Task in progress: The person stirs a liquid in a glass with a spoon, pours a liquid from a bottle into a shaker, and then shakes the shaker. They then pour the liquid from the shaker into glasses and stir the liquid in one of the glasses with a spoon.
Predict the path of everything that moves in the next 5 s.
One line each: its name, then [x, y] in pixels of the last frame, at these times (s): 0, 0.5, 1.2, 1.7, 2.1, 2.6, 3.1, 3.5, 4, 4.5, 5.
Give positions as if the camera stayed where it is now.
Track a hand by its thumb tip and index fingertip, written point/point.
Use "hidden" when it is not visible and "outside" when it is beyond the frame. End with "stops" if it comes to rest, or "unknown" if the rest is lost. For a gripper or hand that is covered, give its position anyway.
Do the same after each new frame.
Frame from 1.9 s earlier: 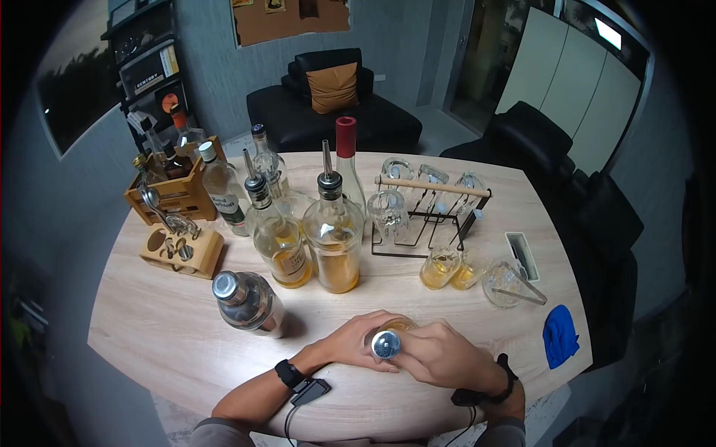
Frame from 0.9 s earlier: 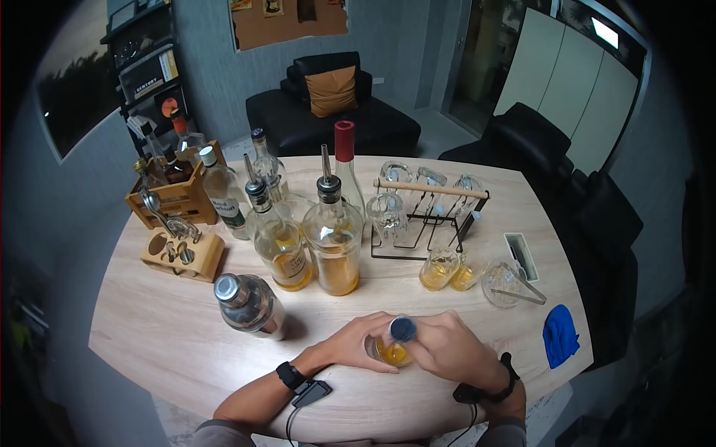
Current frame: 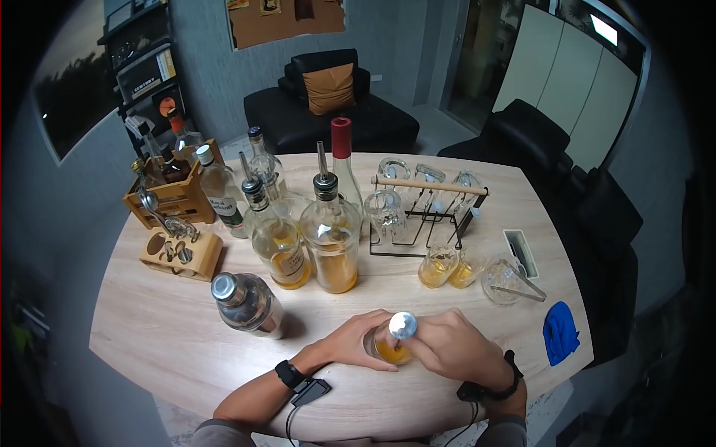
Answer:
long metal bar spoon: [402, 330] [389, 348] [399, 333] [380, 351] [386, 347] [382, 348] [413, 325] [433, 310] [433, 316] [427, 328] [430, 336]
right hand: [402, 345]/[397, 327] [394, 361]/[382, 341] [402, 348]/[396, 333] [388, 362]/[380, 350] [394, 361]/[385, 345] [385, 359]/[380, 353] [407, 339]/[403, 333] [425, 322]/[415, 329] [431, 320]/[426, 326] [431, 325]/[417, 325] [435, 335]/[420, 334]

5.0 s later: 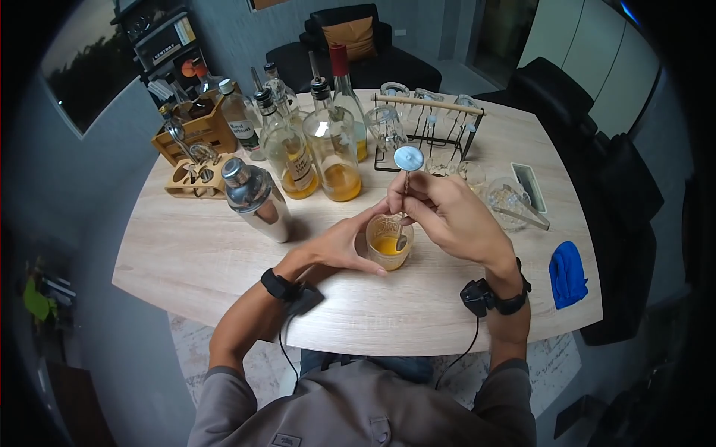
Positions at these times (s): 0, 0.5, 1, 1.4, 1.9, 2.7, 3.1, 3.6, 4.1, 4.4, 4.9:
long metal bar spoon: [404, 203] [409, 201] [406, 203] [388, 211] [385, 216] [369, 224] [362, 233] [294, 161] [103, 103] [116, 159] [155, 161]
left hand: [385, 277]/[392, 214] [375, 217]/[373, 200] [361, 207]/[359, 195] [396, 234]/[390, 137] [370, 214]/[387, 193] [339, 203]/[349, 194] [332, 211]/[348, 205] [217, 124]/[232, 114] [50, 113]/[67, 101] [100, 146]/[103, 149] [157, 166]/[157, 157]
right hand: [408, 201]/[394, 201] [404, 202]/[394, 188] [396, 209]/[385, 196] [385, 221]/[378, 207] [381, 230]/[377, 216] [423, 187]/[418, 189] [418, 193]/[411, 205] [413, 199]/[408, 213] stops

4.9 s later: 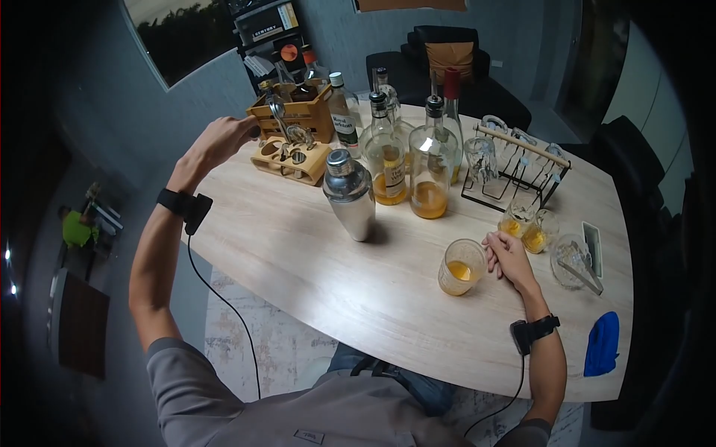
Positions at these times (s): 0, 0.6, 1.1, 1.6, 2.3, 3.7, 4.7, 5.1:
long metal bar spoon: [255, 130] [270, 149] [276, 177] [278, 191] [276, 195] [263, 196] stops
left hand: [256, 134]/[258, 127] [262, 158]/[261, 153] [278, 201]/[271, 194] [284, 222]/[278, 217] [277, 220]/[277, 209] [263, 200]/[252, 205] [445, 293]/[479, 209] [455, 294]/[481, 234]

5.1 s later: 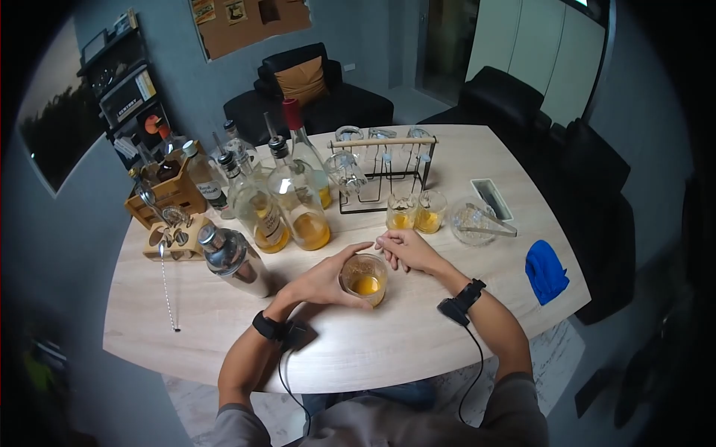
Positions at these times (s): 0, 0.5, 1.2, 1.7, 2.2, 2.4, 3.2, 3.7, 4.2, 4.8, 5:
small clear glass cup: [346, 171] [346, 171] [346, 169] [343, 164] [335, 137] [336, 121] [355, 221] [359, 230] [362, 224] stops
left hand: [368, 308]/[369, 243] [367, 306]/[377, 262] stops
right hand: [379, 242]/[378, 251] [363, 197]/[368, 188] [329, 192]/[355, 154] [327, 184]/[349, 155] [322, 158]/[339, 123] [323, 146]/[340, 105] [368, 231]/[347, 207] [372, 238]/[350, 218] [349, 213]/[335, 184] [383, 242]/[383, 245] [375, 250]/[373, 256]

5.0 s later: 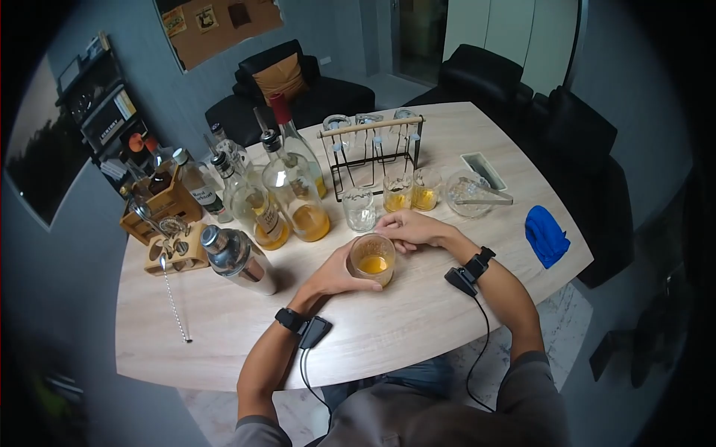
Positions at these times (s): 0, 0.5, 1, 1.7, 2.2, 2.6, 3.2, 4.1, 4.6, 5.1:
textured mixing glass: [371, 260] [369, 257] [344, 222] [341, 203] [346, 196] [349, 193] [351, 190] [358, 180] stops
left hand: [381, 290]/[381, 240] [385, 279]/[371, 238] [368, 244]/[334, 204] [362, 221]/[326, 195] [359, 216]/[320, 206] [359, 217]/[322, 204] [355, 218]/[325, 202] [345, 206]/[342, 183] [341, 203]/[353, 172] [347, 187]/[359, 168]

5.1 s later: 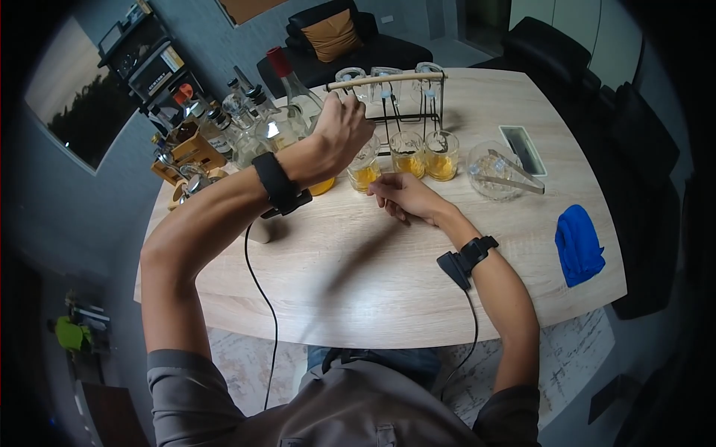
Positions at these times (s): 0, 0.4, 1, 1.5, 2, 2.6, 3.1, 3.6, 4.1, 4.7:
textured mixing glass: [360, 134] [360, 135] [351, 131] [330, 169] [329, 221] [328, 227] [330, 227] [331, 226] [328, 227] hidden
small clear glass cup: [364, 171] [364, 171] [364, 171] [364, 171] [364, 171] [364, 171] [362, 171] [374, 161] stops
left hand: [343, 143]/[360, 123] [343, 142]/[361, 123] [328, 165]/[331, 116] [343, 196]/[317, 151] [339, 245]/[330, 199] [329, 258]/[339, 207] stops
right hand: [371, 187]/[372, 197] [372, 187]/[371, 196] [372, 187]/[371, 197] [372, 187]/[372, 198] [374, 185]/[373, 196] [375, 186]/[378, 187] [349, 177]/[357, 166] [362, 161]/[373, 154] [385, 183]/[398, 181] [401, 186]/[415, 184]

